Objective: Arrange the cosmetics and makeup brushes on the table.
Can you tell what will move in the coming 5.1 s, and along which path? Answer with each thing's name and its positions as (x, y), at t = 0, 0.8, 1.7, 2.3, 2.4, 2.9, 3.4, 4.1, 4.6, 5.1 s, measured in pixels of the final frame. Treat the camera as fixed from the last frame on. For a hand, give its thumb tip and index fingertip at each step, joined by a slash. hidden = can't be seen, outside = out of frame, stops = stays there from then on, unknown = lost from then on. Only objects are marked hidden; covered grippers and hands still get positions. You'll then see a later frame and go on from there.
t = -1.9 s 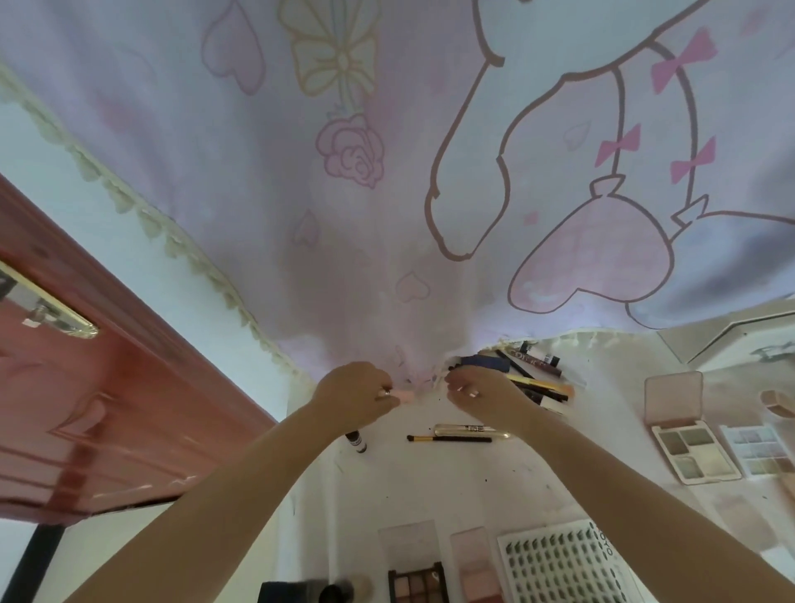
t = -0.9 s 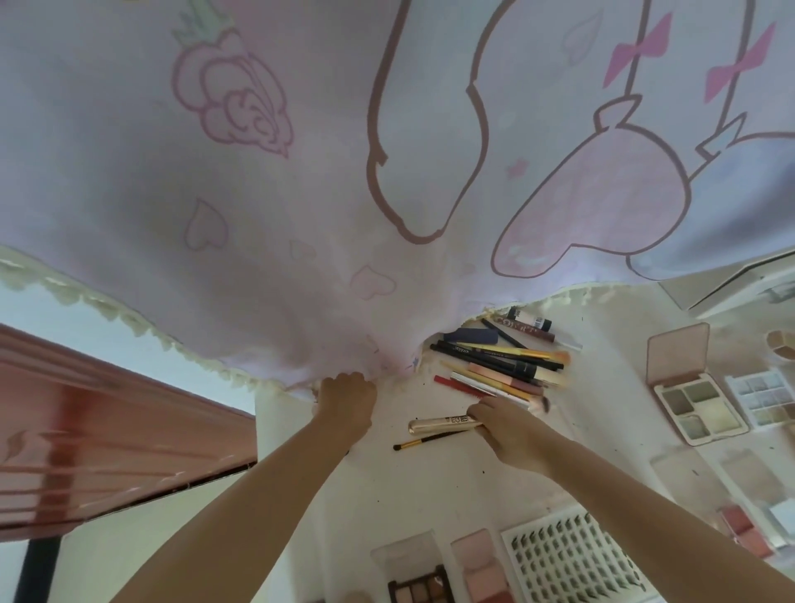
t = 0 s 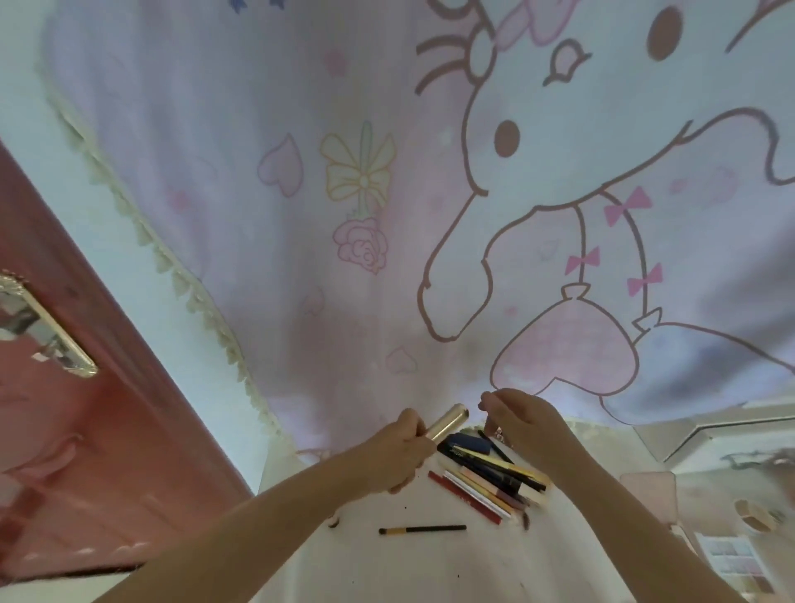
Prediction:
gold mascara tube: (437, 431) (455, 348) (432, 373) (410, 397) (406, 411) (366, 527) (380, 526) (399, 519) stops
thin black brush with gold ferrule: (422, 528) (422, 528) (422, 528) (422, 528) (422, 528) (422, 528) (419, 509) (418, 519) stops
red eyeliner pen: (465, 497) (465, 497) (465, 497) (465, 497) (465, 497) (465, 497) (465, 497) (456, 493) (450, 489) (473, 435)
left hand: (437, 436)/(431, 440) (450, 359)/(432, 359) (424, 376)/(408, 399) (398, 399)/(392, 426) (393, 412)/(391, 439) (373, 529)/(355, 553) (384, 528)/(375, 552) (394, 514)/(382, 540) (404, 503)/(397, 485) (450, 448)/(434, 448)
right hand: (479, 390)/(474, 417) (483, 311)/(495, 347) (467, 358)/(460, 361) (448, 389)/(431, 386) (444, 401)/(430, 403) (425, 510)/(422, 492) (427, 514)/(422, 507) (471, 500)/(466, 492) (460, 483)/(459, 478) (497, 426)/(509, 454)

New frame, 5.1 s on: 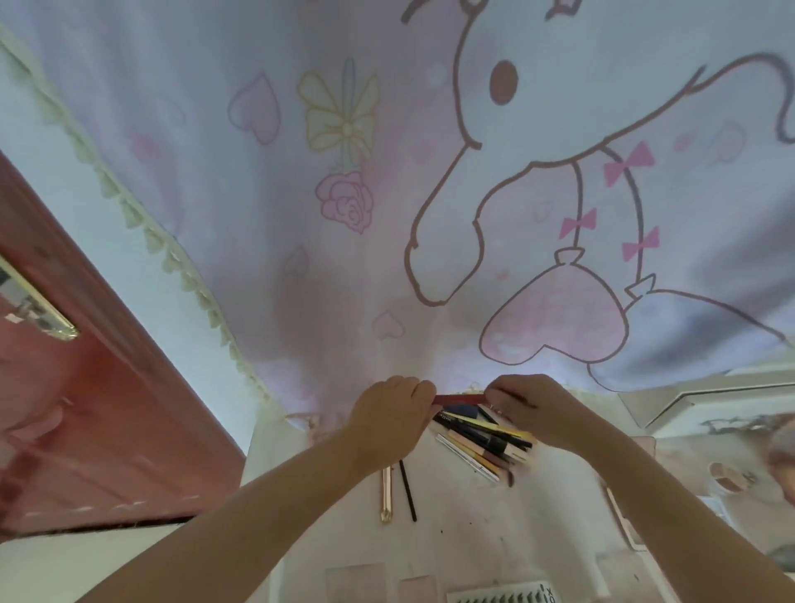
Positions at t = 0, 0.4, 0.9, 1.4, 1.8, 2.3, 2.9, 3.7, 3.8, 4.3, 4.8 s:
red eyeliner pen: (460, 399) (385, 354) (426, 376) (416, 415) (377, 466) (365, 489) (377, 481) stops
silver-white cosmetic pen: (467, 458) (467, 458) (467, 458) (467, 458) (467, 458) (467, 458) (456, 455) (473, 386) (478, 383) (485, 346) (479, 326)
left hand: (435, 411)/(419, 411) (379, 348)/(350, 370) (422, 375)/(396, 397) (409, 418)/(403, 423) (371, 481)/(362, 494) (367, 486)/(358, 500) (383, 464)/(381, 447) (470, 387)/(447, 391) (472, 385)/(452, 401) (469, 348)/(464, 359) (460, 324)/(458, 325)
right hand: (483, 389)/(493, 417) (567, 351)/(553, 356) (466, 365)/(450, 360) (439, 393)/(424, 379) (429, 436)/(423, 426) (482, 469)/(481, 458) (465, 453)/(467, 451) (489, 345)/(512, 393) (492, 337)/(519, 390) (506, 336)/(518, 339) (515, 324)/(504, 315)

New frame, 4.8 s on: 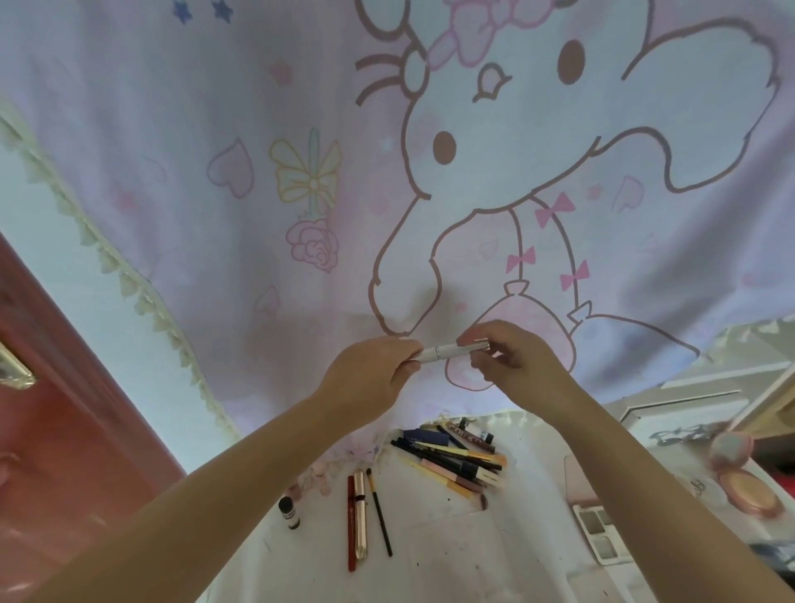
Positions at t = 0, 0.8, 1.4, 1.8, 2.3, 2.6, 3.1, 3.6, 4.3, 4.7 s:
silver-white cosmetic pen: (437, 353) (433, 377) (403, 400) (379, 411) (340, 483) (328, 497) (337, 472) (337, 518) stops
peach tube with mauve cap: (451, 475) (451, 475) (451, 475) (451, 475) (451, 475) (451, 475) (451, 475) (451, 482) (449, 409) (467, 358)
left hand: (420, 351)/(419, 353) (412, 368)/(409, 372) (393, 388)/(390, 391) (380, 400)/(375, 409) (339, 508)/(336, 524) (333, 535)/(330, 550) (337, 522)/(333, 540) (358, 512)/(355, 512) (432, 409)/(425, 419) (461, 346)/(432, 375)
right hand: (468, 349)/(456, 342) (458, 367)/(455, 352) (433, 377)/(435, 391) (421, 386)/(417, 391) (425, 477)/(423, 469) (424, 541)/(420, 516) (430, 529)/(426, 515) (462, 483)/(463, 487) (465, 379)/(474, 421) (486, 315)/(489, 369)

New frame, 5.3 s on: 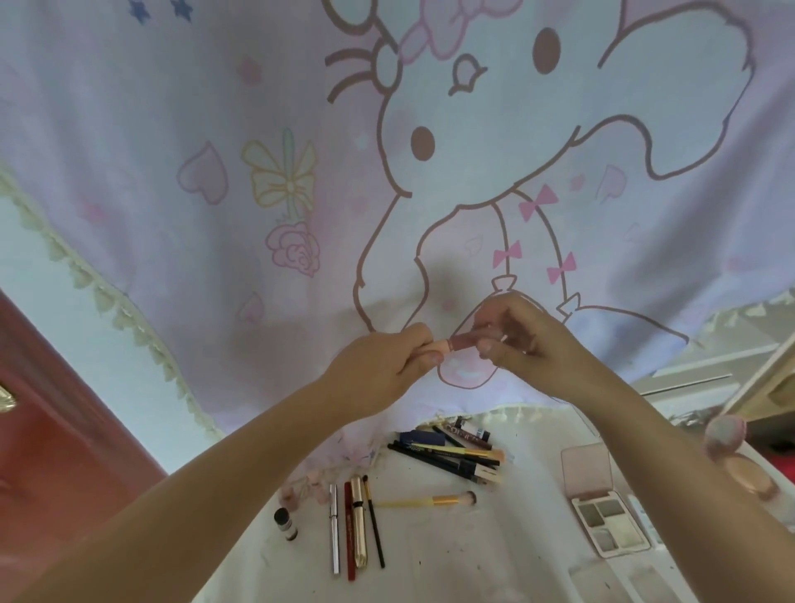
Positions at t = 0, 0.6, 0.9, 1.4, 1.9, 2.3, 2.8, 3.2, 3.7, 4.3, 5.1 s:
peach tube with mauve cap: (447, 346) (439, 326) (441, 337) (440, 341) (425, 358) (358, 469) (338, 523) (341, 521) (342, 530) stops
yellow-handled makeup brush: (425, 501) (425, 501) (425, 501) (425, 501) (425, 501) (425, 501) (425, 501) (412, 490) (419, 492) (385, 521) (385, 521)
beige concealer tube with black cap: (479, 472) (479, 472) (479, 472) (479, 472) (479, 472) (479, 472) (479, 472) (479, 472) hidden hidden (492, 461)
left hand: (436, 350)/(421, 358) (423, 334)/(405, 343) (421, 337)/(402, 356) (417, 342)/(404, 360) (405, 364)/(400, 371) (350, 483)/(352, 500) (333, 523)/(330, 554) (343, 520)/(333, 541) (334, 536)/(326, 550) (335, 525)/(327, 531) (381, 483)/(381, 481)
right hand: (473, 338)/(476, 326) (467, 313)/(459, 320) (461, 316)/(451, 333) (463, 329)/(451, 331) (454, 354)/(439, 335) (429, 495)/(428, 485) (421, 556)/(418, 532) (444, 499)/(434, 484) (448, 496)/(433, 482) (454, 469)/(445, 461) (481, 479)/(475, 459)

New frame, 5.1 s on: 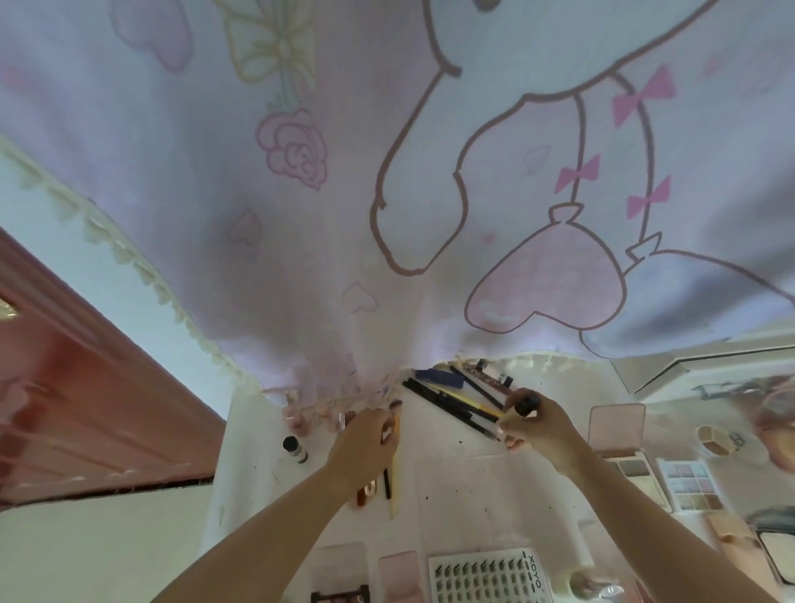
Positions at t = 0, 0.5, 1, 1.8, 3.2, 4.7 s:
beige concealer tube with black cap: (517, 415) (487, 389) (441, 361) (476, 353) (445, 323) (298, 433)
left hand: (393, 424)/(394, 420) (411, 397)/(414, 385) (420, 352)/(427, 349) (459, 352)/(450, 347) (431, 326)/(415, 336) (298, 451)/(276, 467)
right hand: (501, 431)/(497, 409) (494, 361)/(501, 388) (456, 322)/(457, 370) (478, 308)/(498, 357) (470, 314)/(462, 312) (335, 417)/(313, 389)

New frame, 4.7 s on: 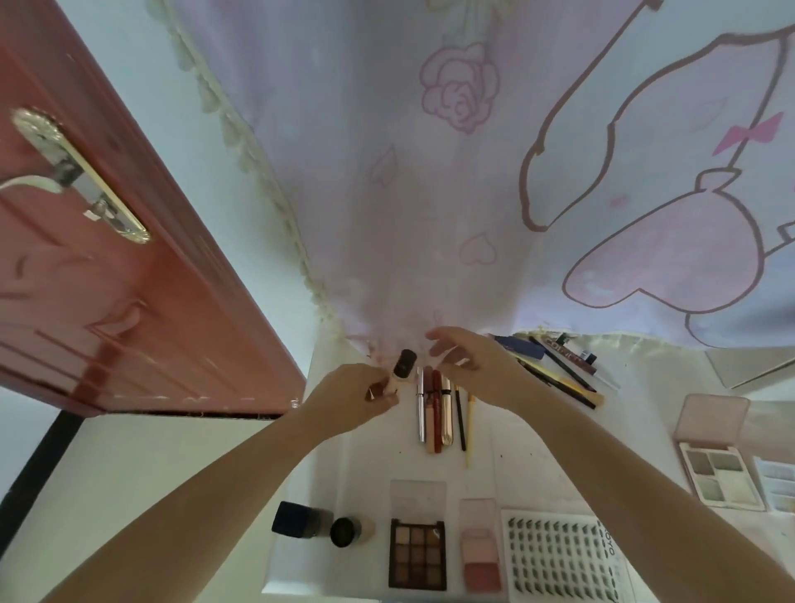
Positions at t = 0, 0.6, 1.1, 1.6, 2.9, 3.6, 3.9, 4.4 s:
beige concealer tube with black cap: (399, 375) (397, 414) (405, 398) (407, 394) hidden hidden hidden (417, 385)
black pencil with clear cap: (555, 384) (555, 384) (555, 384) (555, 384) (543, 346) (526, 364) (500, 354) (482, 424)
left hand: (396, 393)/(378, 403) (401, 415)/(396, 423) (408, 400)/(406, 408) (405, 403)/(402, 398) (550, 345)/(531, 368) (524, 358)/(515, 383) (498, 361)/(502, 377) (490, 385)/(480, 398)
right hand: (438, 364)/(418, 336) (487, 420)/(489, 398) (491, 424)/(486, 413) (545, 394)/(543, 386) (664, 361)/(649, 353) (558, 362)/(549, 359) (559, 331)/(554, 304) (544, 383)/(542, 378)

